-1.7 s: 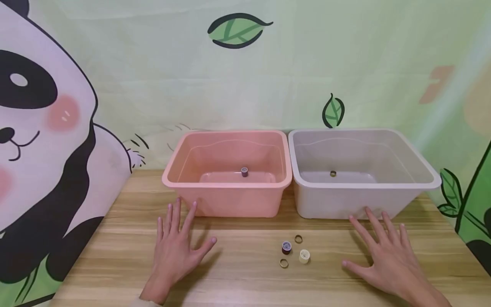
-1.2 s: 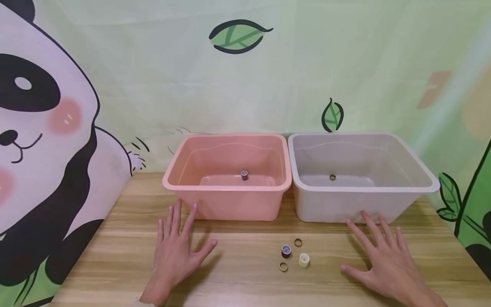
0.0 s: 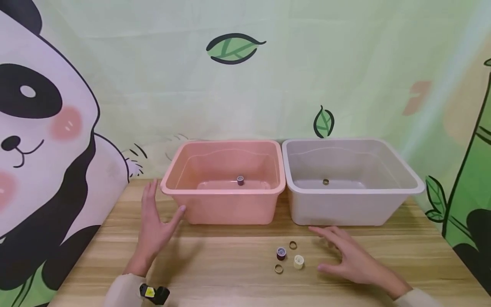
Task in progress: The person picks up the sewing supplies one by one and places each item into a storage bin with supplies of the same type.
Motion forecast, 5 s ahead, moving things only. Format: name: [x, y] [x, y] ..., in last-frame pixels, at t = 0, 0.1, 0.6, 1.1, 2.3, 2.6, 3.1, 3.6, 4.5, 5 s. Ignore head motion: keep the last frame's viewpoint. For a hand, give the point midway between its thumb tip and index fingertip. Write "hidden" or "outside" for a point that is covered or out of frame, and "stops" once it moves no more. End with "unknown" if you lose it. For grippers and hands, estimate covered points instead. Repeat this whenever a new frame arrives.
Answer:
pale yellow thread spool: [298, 262] [298, 262] [298, 262] [299, 263] [300, 251] [299, 248] [301, 241] [300, 227] [283, 181] [266, 161]
left hand: [175, 190] [174, 187] [175, 178] stops
right hand: [305, 240] [301, 241] [292, 252] [290, 255] [292, 246] [291, 242] [292, 234] [292, 223] [277, 181] [262, 163]

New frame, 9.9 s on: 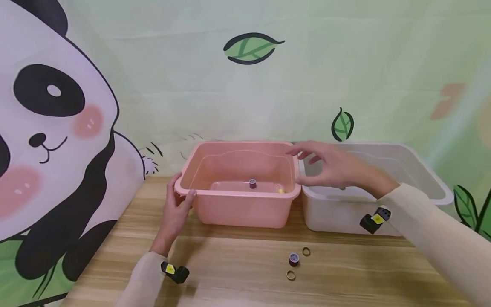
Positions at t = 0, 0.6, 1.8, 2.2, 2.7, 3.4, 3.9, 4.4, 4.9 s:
right hand: [284, 167] [287, 189] [291, 232] [290, 238] [286, 251] stops

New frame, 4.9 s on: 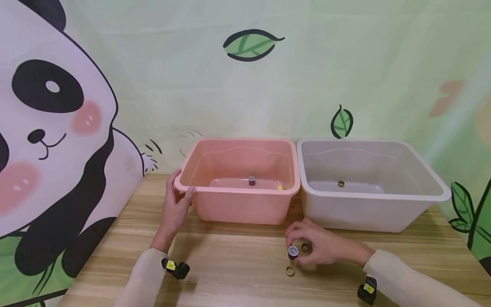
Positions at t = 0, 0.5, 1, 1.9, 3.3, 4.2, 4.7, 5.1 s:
dark purple thread spool: [293, 252] [294, 250] [295, 247] [293, 237] [276, 185] [265, 158] [263, 153] [261, 148]
right hand: [286, 248] [287, 245] [288, 242] [286, 233] [270, 186] [261, 161] [259, 157] [256, 153]

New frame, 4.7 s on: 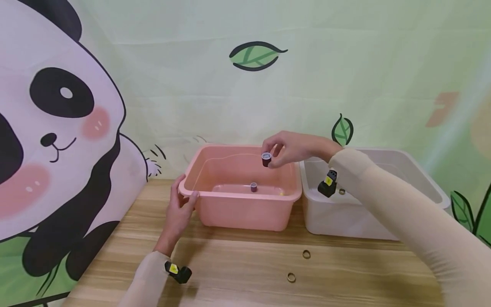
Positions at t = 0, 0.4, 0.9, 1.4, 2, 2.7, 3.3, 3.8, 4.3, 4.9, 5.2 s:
dark purple thread spool: [266, 159] [263, 154] [258, 150] [254, 150] [255, 149] hidden hidden hidden hidden hidden hidden
right hand: [262, 164] [259, 159] [254, 156] [250, 155] [250, 154] [245, 146] [249, 144] [256, 142] [265, 152] [271, 169] [274, 179]

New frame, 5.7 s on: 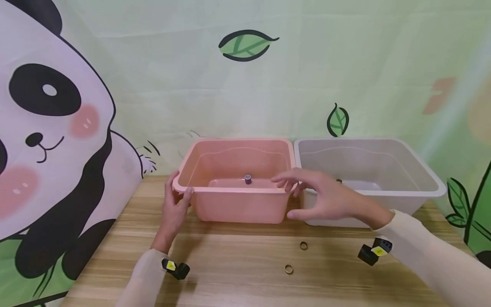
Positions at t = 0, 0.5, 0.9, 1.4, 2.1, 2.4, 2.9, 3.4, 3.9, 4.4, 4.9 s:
brass thimble ring: [288, 269] [288, 269] [288, 269] [288, 269] [288, 269] [288, 269] [289, 269] [288, 267] [289, 266] [292, 259] [294, 257]
right hand: [274, 193] [277, 218] [278, 235] [280, 244] [281, 258] [282, 261] [284, 261] [283, 259] [284, 257] [287, 253] [288, 250]

